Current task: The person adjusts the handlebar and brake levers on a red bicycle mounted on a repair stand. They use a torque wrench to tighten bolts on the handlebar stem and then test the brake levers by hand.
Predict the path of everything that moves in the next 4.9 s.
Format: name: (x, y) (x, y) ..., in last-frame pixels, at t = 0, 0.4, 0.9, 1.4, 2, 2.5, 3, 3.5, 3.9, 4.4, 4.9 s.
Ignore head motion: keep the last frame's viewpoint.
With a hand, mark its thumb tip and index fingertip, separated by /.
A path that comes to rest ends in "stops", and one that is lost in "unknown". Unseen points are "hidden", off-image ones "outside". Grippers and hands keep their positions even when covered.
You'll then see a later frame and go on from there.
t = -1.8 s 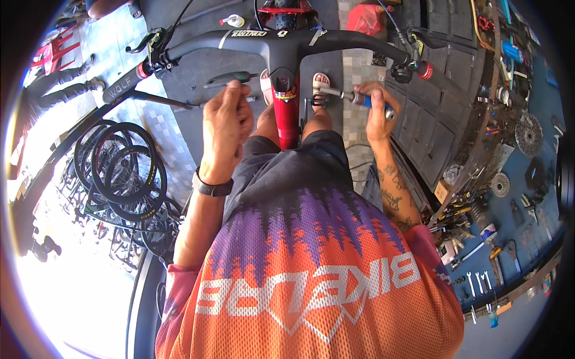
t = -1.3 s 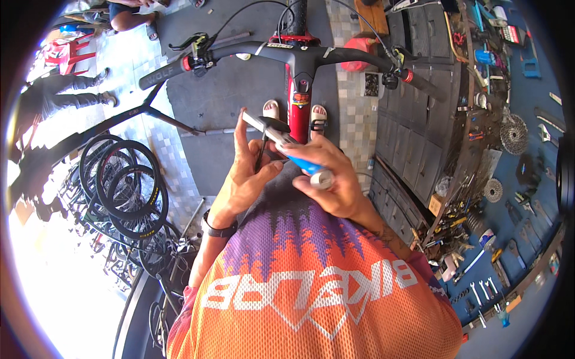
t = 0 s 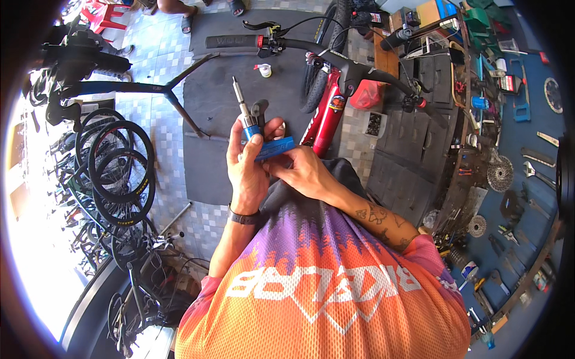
blue T-handle torque wrench: (257, 137) (245, 139) (273, 123) (292, 94) (277, 88) (266, 87) (266, 88) (271, 91) (294, 90) (313, 96) (307, 104)
dark green T-handle hex key: (259, 111) (305, 97) (343, 133) (380, 129) (359, 112) (347, 110) (345, 110) (342, 109) (363, 115) (378, 122) (376, 126)
left hand: (257, 135)/(252, 114) (243, 138)/(242, 126) (285, 123)/(276, 108) (301, 91)/(293, 81) (285, 79)/(285, 82) (270, 76)/(263, 85) (270, 78)/(264, 86) (277, 81)/(270, 88) (297, 78)/(289, 89) (316, 84)/(307, 83) (297, 118)/(311, 102)
right hand: (267, 169)/(270, 160) (320, 142)/(319, 139) (330, 151)/(351, 113) (377, 130)/(387, 124) (355, 112)/(364, 109) (340, 111)/(351, 107) (338, 111)/(344, 106) (334, 112)/(345, 104) (358, 112)/(347, 114) (375, 118)/(362, 126) (373, 123)/(361, 134)

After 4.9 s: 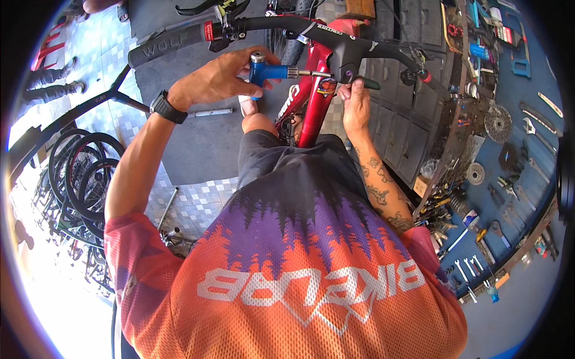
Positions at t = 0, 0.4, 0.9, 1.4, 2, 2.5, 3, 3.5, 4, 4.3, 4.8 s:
blue T-handle torque wrench: (272, 72) (272, 73) (276, 70) (279, 75) (284, 70) (272, 63) (278, 83) (280, 75) (281, 59) stops
left hand: (262, 92)/(277, 67) (257, 86)/(265, 65) (257, 79)/(268, 60) (282, 91)/(288, 79) (268, 77)/(290, 58) (282, 75)/(275, 68) (281, 68)/(284, 80) (282, 51)/(286, 72) (286, 35)/(273, 62) (287, 42)/(269, 54) (288, 45)/(273, 48)
right hand: (361, 80)/(346, 93) (358, 81)/(342, 90) (359, 78)/(343, 87) (361, 82)/(347, 90) (365, 77)/(347, 89) (370, 79)/(351, 85) (372, 77)/(354, 82) (370, 76)/(348, 78) (363, 74)/(348, 82) stops

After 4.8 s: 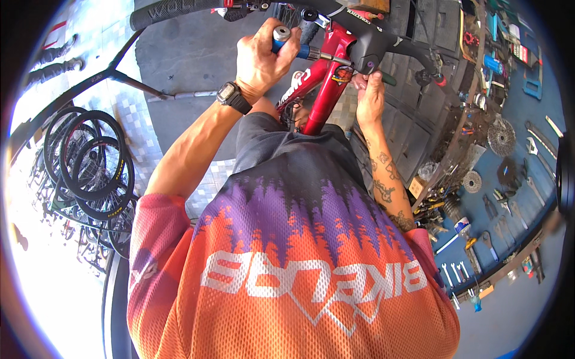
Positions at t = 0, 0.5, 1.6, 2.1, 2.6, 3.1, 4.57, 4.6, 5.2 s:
blue T-handle torque wrench: (295, 48) (265, 55) (159, 165) (180, 140) (340, 90) (322, 74) (382, 83) (381, 82) (376, 79)
dark green T-handle hex key: (385, 78) (394, 82) (148, 185) (117, 201) (214, 60) (202, 62) (287, 50) (287, 50) (276, 50)
left hand: (301, 34)/(284, 35) (268, 38)/(258, 53) (164, 171)/(159, 157) (131, 199)/(112, 175) (197, 56)/(214, 44) (191, 57)/(198, 47) (293, 53)/(294, 60) (293, 54)/(294, 61) (291, 44)/(300, 62)
right hand: (380, 73)/(361, 80) (389, 76)/(372, 73) (163, 188)/(153, 159) (188, 163)/(175, 145) (330, 95)/(334, 75) (310, 80)/(316, 62) (388, 70)/(377, 71) (388, 71)/(376, 71) (378, 65)/(369, 68)

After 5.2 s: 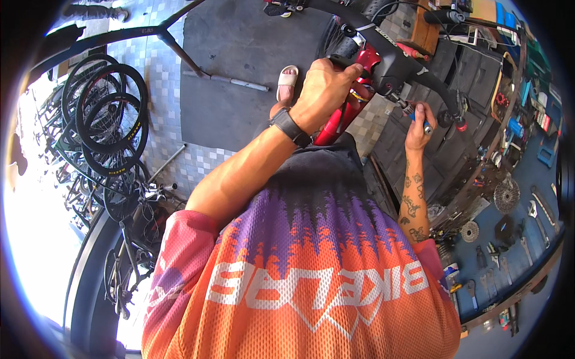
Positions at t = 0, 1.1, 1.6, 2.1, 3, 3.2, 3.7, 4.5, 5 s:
blue T-handle torque wrench: (415, 117) (411, 111) (412, 112) (409, 168) (448, 230) (442, 223) (443, 226) (444, 234) (444, 234)
dark green T-handle hex key: (346, 66) (331, 57) (326, 57) (297, 74) hidden hidden hidden hidden hidden
red bicycle with black handlebar: (356, 99) (356, 99) (356, 99) (356, 99) (356, 99) (356, 99) (366, 96) (350, 73) (343, 73)
left hand: (362, 65)/(362, 82) (353, 76)/(347, 77) (350, 71)/(345, 83) (350, 111)/(342, 117) (422, 103)/(429, 81) (379, 16)/outside (268, 10)/outside outside outside
right hand: (421, 105)/(411, 105) (414, 97)/(407, 105) (413, 98)/(406, 111) (407, 163)/(407, 146) (447, 222)/(448, 228) (441, 217)/(444, 222) (441, 221)/(447, 224) (454, 112)/(472, 89) (454, 107)/(471, 97)

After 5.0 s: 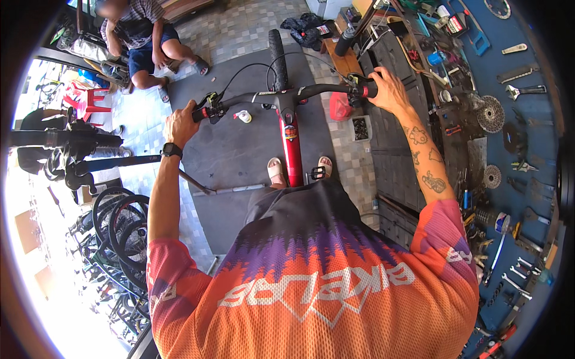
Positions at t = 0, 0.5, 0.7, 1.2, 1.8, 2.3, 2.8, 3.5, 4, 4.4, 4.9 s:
red bicycle with black handlebar: (291, 137) (293, 136) (294, 134) (293, 130) (290, 141) (301, 157) (323, 160) (323, 160) (318, 161) stops
left hand: (197, 117)/(195, 105) (197, 112)/(195, 97) (198, 110)/(197, 96) (199, 104)/(198, 87) (198, 112)/(194, 96) (207, 151)/(209, 110) (269, 127)/(262, 116) (265, 118)/(256, 110) (256, 121)/(248, 112) (251, 121)/(244, 111) (248, 120)/(240, 110)
right hand: (371, 96)/(373, 77) (371, 92)/(373, 74) (372, 93)/(375, 76) (372, 89)/(372, 67) (367, 109)/(371, 85) (382, 145)/(397, 122) (435, 211)/(437, 210) (451, 254)/(454, 251) (445, 253)/(449, 249) (446, 253)/(451, 248) (453, 248)/(454, 242)

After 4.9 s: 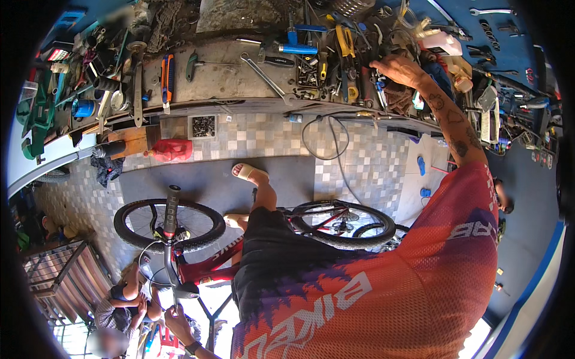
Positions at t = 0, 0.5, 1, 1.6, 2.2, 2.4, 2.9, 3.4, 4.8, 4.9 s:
red bicycle with black handlebar: (207, 272) (200, 285) (196, 298) (197, 293) (193, 274) (190, 272) (192, 268) (193, 268) (213, 293) (214, 292)
left hand: (179, 308)/(172, 308) (185, 310)/(176, 310) (179, 338)/(173, 338) (197, 322)/(176, 324) (181, 320)/(169, 317) (180, 319)/(166, 316) (182, 319)/(168, 318) (182, 318)/(169, 318) (177, 280)/(175, 279) (174, 279)/(172, 277)
right hand: (383, 69)/(375, 64) (381, 39)/(375, 32) (124, 243)/(114, 231) (145, 304)/(144, 299) (148, 191)/(123, 201) (142, 190)/(119, 203) (137, 190)/(117, 210) (142, 189)/(121, 207) (169, 263)/(173, 265) (168, 262)/(171, 263)

